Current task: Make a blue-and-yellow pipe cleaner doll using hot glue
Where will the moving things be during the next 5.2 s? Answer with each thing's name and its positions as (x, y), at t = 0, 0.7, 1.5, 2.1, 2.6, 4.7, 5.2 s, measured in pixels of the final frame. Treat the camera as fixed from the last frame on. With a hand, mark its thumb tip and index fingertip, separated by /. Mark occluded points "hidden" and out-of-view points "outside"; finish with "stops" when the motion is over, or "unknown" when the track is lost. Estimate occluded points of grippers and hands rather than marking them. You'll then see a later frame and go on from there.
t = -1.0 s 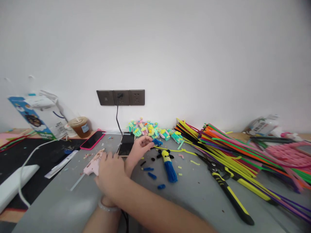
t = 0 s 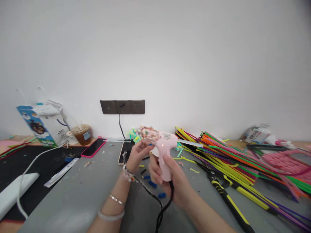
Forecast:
pink hot glue gun: (163, 146) (184, 154) (184, 157) (184, 157) (185, 156) (103, 157) (88, 172)
folded blue pipe cleaner bundle: (155, 153) (151, 160) (152, 163) (151, 160) (153, 160) hidden (162, 153)
left hand: (150, 146)/(150, 144) (147, 156)/(144, 154) (149, 159)/(145, 157) stops
right hand: (161, 153)/(155, 159) (189, 160)/(174, 168) (187, 164)/(174, 172) (188, 165)/(175, 173) (187, 164)/(173, 169) (106, 182)/(113, 156) (83, 195)/(95, 165)

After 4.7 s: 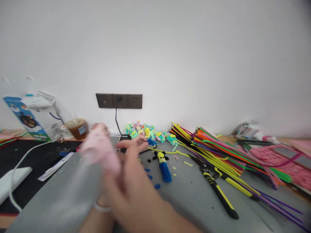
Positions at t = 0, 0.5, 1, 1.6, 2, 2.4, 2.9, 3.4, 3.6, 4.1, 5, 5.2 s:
pink hot glue gun: (100, 149) (84, 165) (88, 172) stops
folded blue pipe cleaner bundle: hidden (158, 147) (158, 146) (159, 147) (161, 154) (166, 159) (168, 162) (168, 163) (168, 162) (167, 162) (159, 149) (156, 146)
tiny yellow pipe cleaner snippet: (174, 175) (174, 175) (174, 171) (174, 167) (170, 139) (169, 154) (170, 156) (169, 156) hidden hidden (160, 145) (156, 142)
right hand: (102, 173)/(109, 149) (79, 187)/(91, 159) (144, 170)/(141, 164) (179, 172)/(177, 174) (169, 142)/(172, 147) (170, 153)/(173, 157) (168, 156)/(173, 160) (168, 156)/(174, 161) (168, 156)/(173, 161) (168, 155)/(170, 159) (174, 141)/(178, 148) (173, 140)/(177, 146)

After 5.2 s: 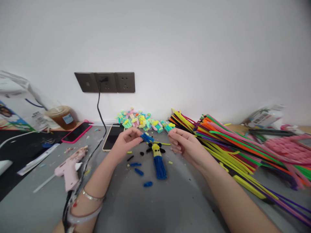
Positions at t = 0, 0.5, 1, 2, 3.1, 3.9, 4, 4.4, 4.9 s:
folded blue pipe cleaner bundle: (147, 138) (149, 161) (143, 145) (142, 148) hidden hidden hidden hidden hidden
short blue pipe cleaner piece: (148, 184) (148, 184) (148, 184) (148, 184) (155, 144) (153, 149) stops
left hand: (144, 139)/(141, 138) (147, 160)/(144, 158) (137, 145)/(138, 148) (139, 140)/(142, 142) (153, 143)/(154, 144) (156, 148)/(154, 148) (155, 147)/(154, 149) stops
right hand: (168, 132)/(173, 139) (174, 129)/(177, 136) (177, 126)/(177, 134) (157, 150)/(162, 155) (153, 146)/(158, 146) (152, 151)/(156, 145) (152, 150)/(156, 145) stops

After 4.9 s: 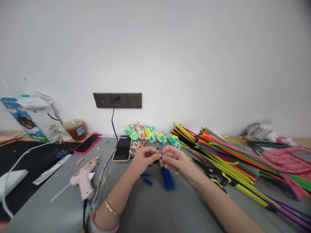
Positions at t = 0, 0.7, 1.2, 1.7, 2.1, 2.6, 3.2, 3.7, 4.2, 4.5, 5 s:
pink hot glue gun: (84, 177) (84, 177) (82, 172) (158, 143) (183, 149) (183, 154) (181, 155) (180, 155) (180, 155) (181, 155) (188, 152)
short blue pipe cleaner piece: (161, 157) hidden hidden hidden (144, 142) (146, 145) (148, 147) (147, 146) (145, 146) stops
right hand: (161, 157)/(162, 154) (100, 190)/(98, 188) (86, 189)/(90, 173) (150, 150)/(140, 152) (179, 154)/(167, 152) (183, 157)/(168, 162) (179, 160)/(168, 165) (178, 160)/(167, 165) (178, 159)/(168, 166) (178, 160)/(169, 169) (189, 158)/(179, 173)

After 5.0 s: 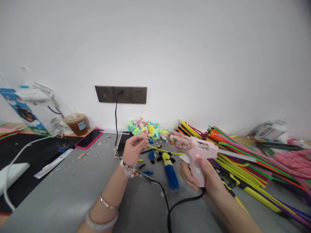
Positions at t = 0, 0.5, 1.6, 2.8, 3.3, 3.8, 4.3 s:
pink hot glue gun: (198, 152) (92, 154) (94, 166) stops
short blue pipe cleaner piece: (151, 141) (158, 146) hidden (161, 148) (159, 146) (161, 147) (163, 150)
short blue pipe cleaner piece: (150, 179) (150, 179) (150, 178) (169, 150) (168, 148) (167, 147) (169, 148)
left hand: (150, 139)/(147, 141) (153, 139)/(154, 139) (156, 139)/(154, 140) (162, 145)/(158, 146) (159, 143)/(156, 144) (161, 144)/(158, 145) (164, 147)/(161, 149)
right hand: (199, 158)/(186, 173) (70, 171)/(93, 158) (151, 182)/(151, 181) (169, 151)/(165, 150) (164, 155)/(157, 161) (170, 148)/(164, 142) (169, 151)/(167, 147)

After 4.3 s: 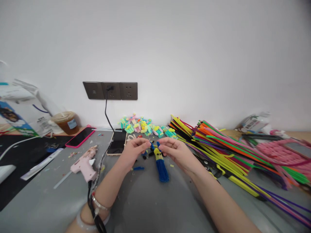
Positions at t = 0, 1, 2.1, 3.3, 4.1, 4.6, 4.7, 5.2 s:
right hand: (157, 146)/(157, 142) (158, 144)/(158, 141) (161, 143)/(159, 139) (160, 144)/(163, 142) (157, 145)/(158, 145) (155, 147)/(155, 147) stops

